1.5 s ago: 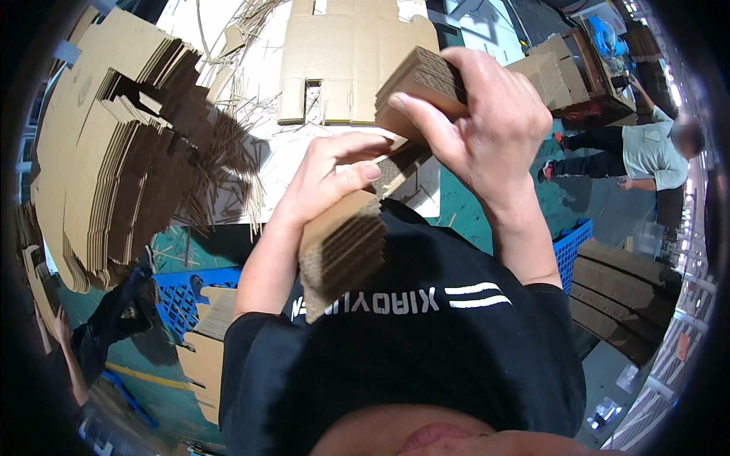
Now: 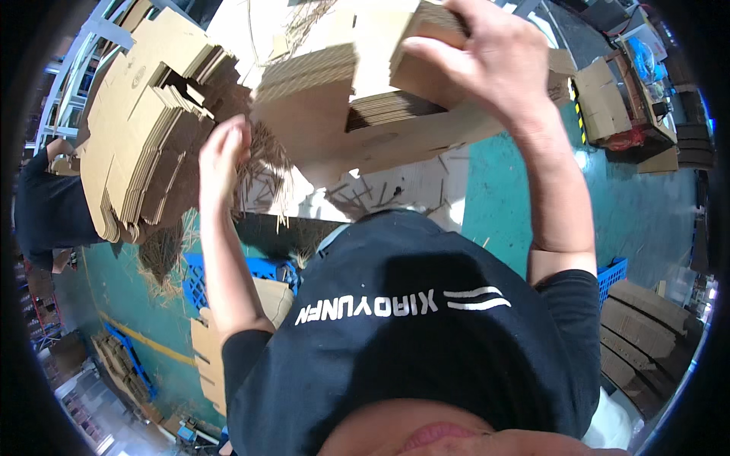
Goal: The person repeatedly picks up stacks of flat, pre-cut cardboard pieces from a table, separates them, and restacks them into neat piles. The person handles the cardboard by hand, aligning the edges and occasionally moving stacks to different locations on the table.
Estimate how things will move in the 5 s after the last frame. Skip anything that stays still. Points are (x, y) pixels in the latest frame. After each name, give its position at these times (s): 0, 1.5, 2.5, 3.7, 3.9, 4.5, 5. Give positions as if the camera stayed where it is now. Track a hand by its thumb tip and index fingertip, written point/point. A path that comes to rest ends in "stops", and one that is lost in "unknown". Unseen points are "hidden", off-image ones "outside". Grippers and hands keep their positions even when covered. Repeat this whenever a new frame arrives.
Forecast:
stack of die-cut cardboard sheets: (382, 125) (152, 104) (134, 140) stops
stack of die-cut cardboard sheets: (371, 34) (371, 34) (399, 66) (362, 92) (356, 92) (329, 117) (340, 127)
left hand: (237, 129)/(243, 121) (153, 103)/(145, 64) (339, 72)/(328, 78) (296, 113)/(282, 94) (301, 110)/(285, 90) (301, 91)/(257, 89) (354, 127)/(335, 98)
right hand: (403, 47)/(437, 9) (351, 113)/(348, 121) (467, 99)/(468, 98) (576, 110)/(602, 95) (473, 38)/outside (405, 107)/(378, 79) (394, 130)/(367, 106)

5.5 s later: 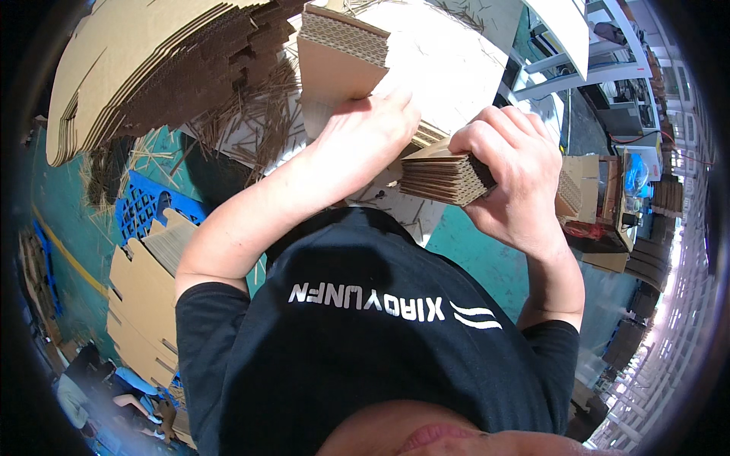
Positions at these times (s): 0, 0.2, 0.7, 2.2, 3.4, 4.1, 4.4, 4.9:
stack of die-cut cardboard sheets: (420, 142) (418, 141) (431, 128) (443, 98) (501, 152) (512, 183) (528, 189) (515, 183)
left hand: (391, 131)/(399, 120) (397, 128)/(403, 117) (408, 126)/(411, 117) (423, 157)/(374, 157) (449, 108)/(449, 105) (436, 87)/(511, 74) (513, 178)/(543, 138) (473, 178)/(511, 182)
right hand: (463, 176)/(471, 152) (472, 182)/(466, 157) (471, 179)/(475, 154) (491, 179)/(501, 156) (461, 123)/(469, 98) (518, 199)/(539, 184) (527, 191)/(541, 183) (518, 167)/(549, 165)

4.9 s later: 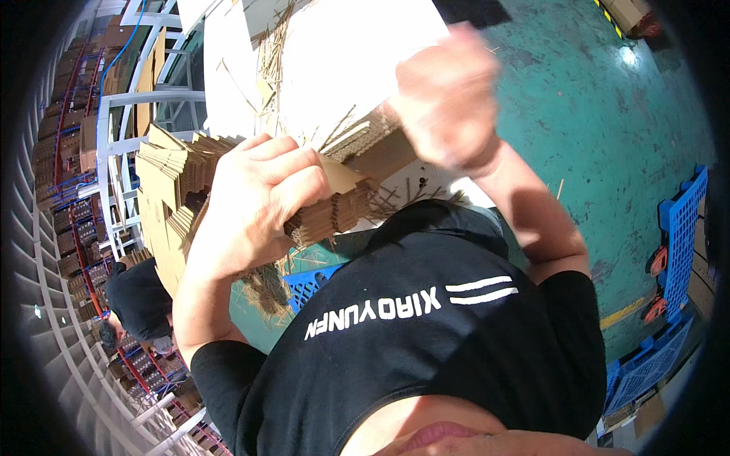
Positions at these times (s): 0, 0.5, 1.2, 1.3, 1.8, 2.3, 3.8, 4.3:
stack of die-cut cardboard sheets: (348, 171) (337, 172) (315, 170) (329, 159) (331, 172) (331, 174) (336, 200) (336, 190)
left hand: (300, 223)/(316, 197) (304, 224)/(310, 201) (292, 176)/(283, 144) (296, 169)/(286, 134) (296, 205)/(290, 179) (278, 226)/(292, 204) (307, 244)/(314, 222) (308, 210)/(317, 181)
right hand: (383, 115)/(383, 80) (354, 127)/(357, 124) (336, 175)/(337, 174) (373, 238)/(373, 208) (349, 165)/(322, 179) (390, 206)/(392, 205) (340, 145)/(343, 140) (495, 198)/(475, 137)

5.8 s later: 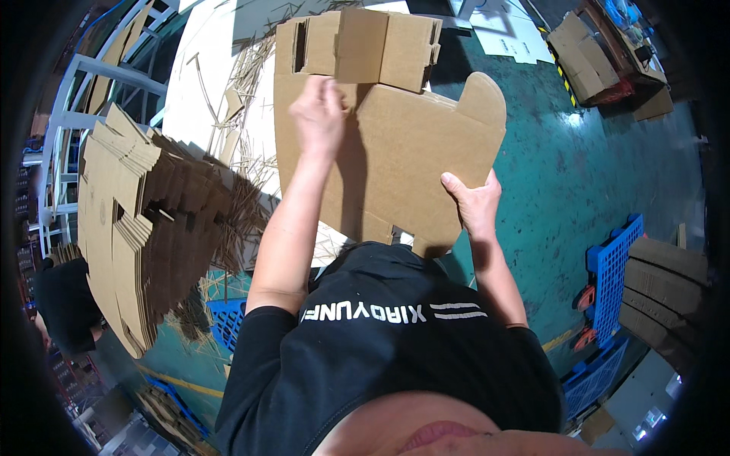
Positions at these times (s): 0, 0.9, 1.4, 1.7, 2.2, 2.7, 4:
stack of die-cut cardboard sheets: (388, 142) (362, 146) (367, 163) (359, 164) (344, 188) (323, 187) (314, 195)
left hand: (331, 82)/(331, 83) (332, 170)/(343, 157) (333, 152)/(366, 93) (345, 147)/(336, 74) (370, 135)/(333, 90) (355, 146)/(312, 103) (353, 257)/(369, 228)
right hand: (444, 174)/(463, 157) (490, 150)/(474, 150) (532, 204)/(517, 175) (449, 208)/(471, 181) (455, 273)/(431, 231) (350, 193)/(348, 183) (335, 188)/(328, 157)

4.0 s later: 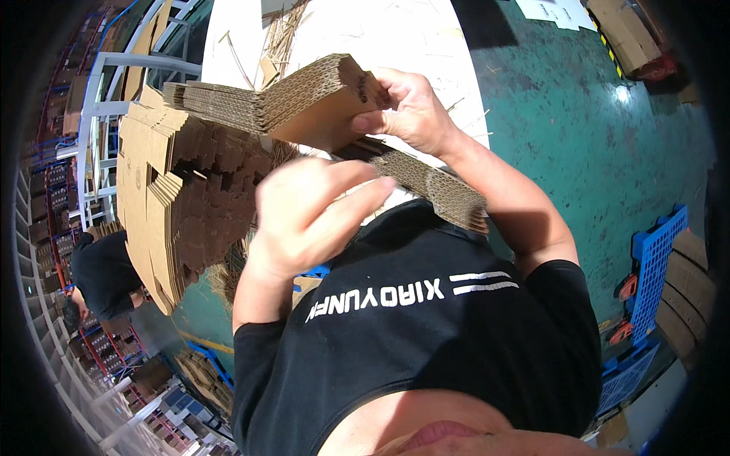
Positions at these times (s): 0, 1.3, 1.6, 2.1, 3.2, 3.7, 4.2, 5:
stack of die-cut cardboard sheets: (331, 137) (330, 135) (317, 139) (382, 139) (293, 191) (299, 200) (341, 195) (333, 195)
left hand: (370, 199)/(380, 161) (349, 187)/(362, 164) (405, 238)/(403, 237) (265, 144)/(218, 118) (299, 201)/(262, 172) (267, 228)/(302, 199) (343, 130)/(380, 127) (343, 145)/(352, 157)
right hand: (351, 128)/(345, 100) (355, 119)/(368, 102) (350, 134)/(368, 113) (503, 146)/(487, 92) (281, 173)/(257, 128) (280, 133)/(261, 90) (284, 167)/(260, 132) (278, 174)/(259, 140)

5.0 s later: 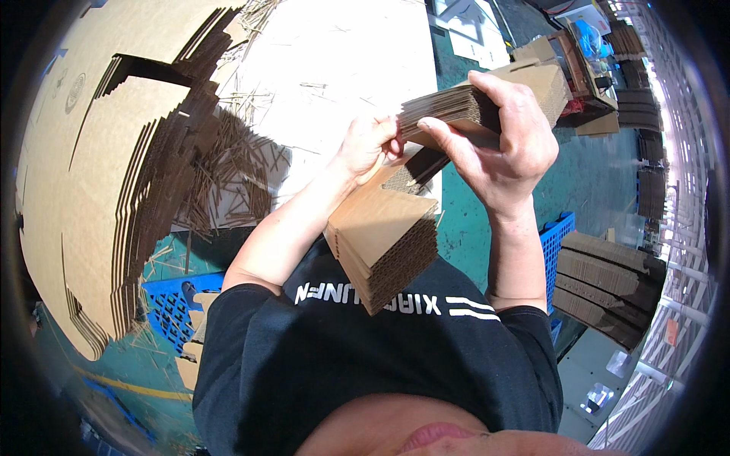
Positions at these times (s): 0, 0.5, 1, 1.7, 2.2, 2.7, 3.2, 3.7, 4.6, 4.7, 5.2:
stack of die-cut cardboard sheets: (420, 160) (390, 139) (394, 124) (387, 115) (400, 116) (625, 15) hidden (84, 110) (75, 99) stops
stack of die-cut cardboard sheets: (192, 353) (192, 353) (192, 353) (192, 353) (192, 353) (192, 353) (192, 353) (192, 353) (192, 353) (192, 353) (255, 445)
left hand: (393, 119)/(394, 133) (213, 147)/(186, 124) (390, 133)/(395, 117) (404, 178)/(416, 161) (366, 220)/(363, 208) (344, 207)/(339, 200) (324, 232)/(316, 223) (258, 286)/(228, 280) (218, 324)/(196, 338) (242, 326)/(222, 335) (279, 377)/(280, 383)
right hand: (434, 116)/(475, 79) (410, 80)/(451, 41) (406, 75)/(452, 49) (416, 49)/(443, 33) (451, 74)/(471, 35) unknown

